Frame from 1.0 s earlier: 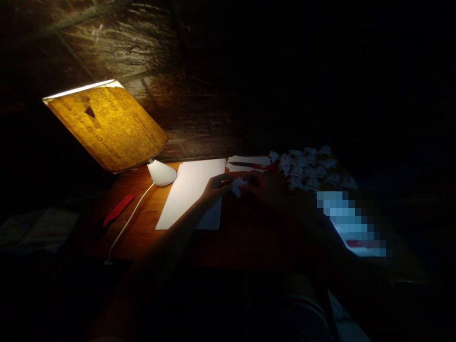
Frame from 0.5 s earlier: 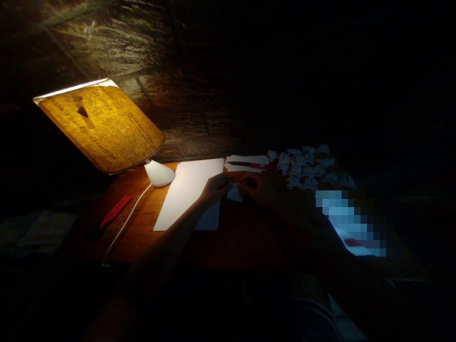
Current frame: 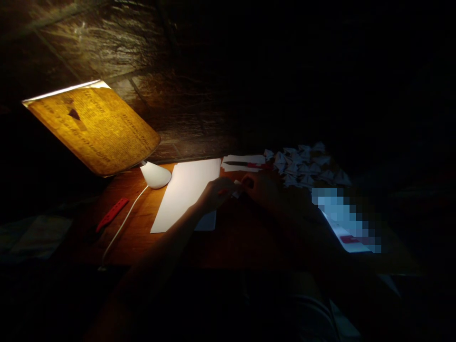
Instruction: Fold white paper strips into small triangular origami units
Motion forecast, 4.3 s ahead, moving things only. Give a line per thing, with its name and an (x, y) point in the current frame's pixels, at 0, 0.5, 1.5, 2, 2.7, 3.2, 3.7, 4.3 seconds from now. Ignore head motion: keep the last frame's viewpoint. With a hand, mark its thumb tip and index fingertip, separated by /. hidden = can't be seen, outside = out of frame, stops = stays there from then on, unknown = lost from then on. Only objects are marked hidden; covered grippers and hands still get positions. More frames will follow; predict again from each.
left hand: (235, 190)/(238, 191) (235, 194)/(240, 195) (234, 195)/(240, 198) (232, 195)/(239, 197) (231, 195)/(235, 196) (231, 194)/(235, 198) (231, 196)/(233, 197) (230, 198)/(232, 200)
right hand: (239, 185)/(241, 185) (241, 184)/(242, 185) (240, 187)/(237, 186) (244, 192)/(238, 194) (241, 195)/(240, 195) (239, 190)/(238, 192) stops

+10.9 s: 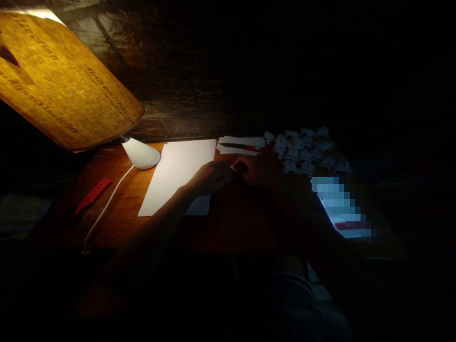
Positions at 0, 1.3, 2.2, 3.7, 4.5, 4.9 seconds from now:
right hand: (235, 172)/(232, 171) (236, 174)/(232, 170) (236, 173)/(233, 171) (244, 170)/(240, 173) (242, 171)/(243, 168) (241, 171)/(235, 168)

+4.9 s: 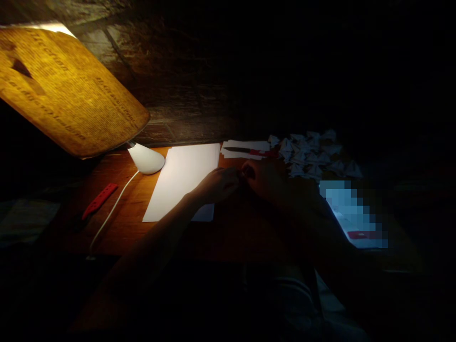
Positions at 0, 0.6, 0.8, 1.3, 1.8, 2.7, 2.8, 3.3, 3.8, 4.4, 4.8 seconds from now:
small folded white paper: (242, 175) hidden hidden hidden hidden (240, 181) stops
right hand: (246, 176)/(240, 173) (246, 176)/(246, 178) (247, 176)/(245, 180) (249, 179)/(242, 182) (250, 180)/(245, 184) (250, 181)/(246, 184) (251, 181)/(247, 184) (257, 180)/(247, 184) (258, 179)/(245, 182) (252, 177)/(245, 176) (248, 178)/(246, 175)

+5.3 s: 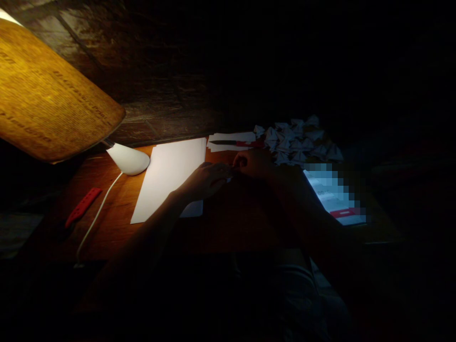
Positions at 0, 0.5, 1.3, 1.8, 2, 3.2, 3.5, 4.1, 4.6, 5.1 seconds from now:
right hand: (237, 171)/(233, 167) (238, 171)/(233, 166) (238, 170)/(233, 167) (238, 170)/(233, 167) (239, 171)/(233, 168) (234, 173)/(231, 168) (234, 170)/(228, 169) (238, 169)/(228, 169) (239, 177)/(232, 177) (238, 170)/(234, 172)

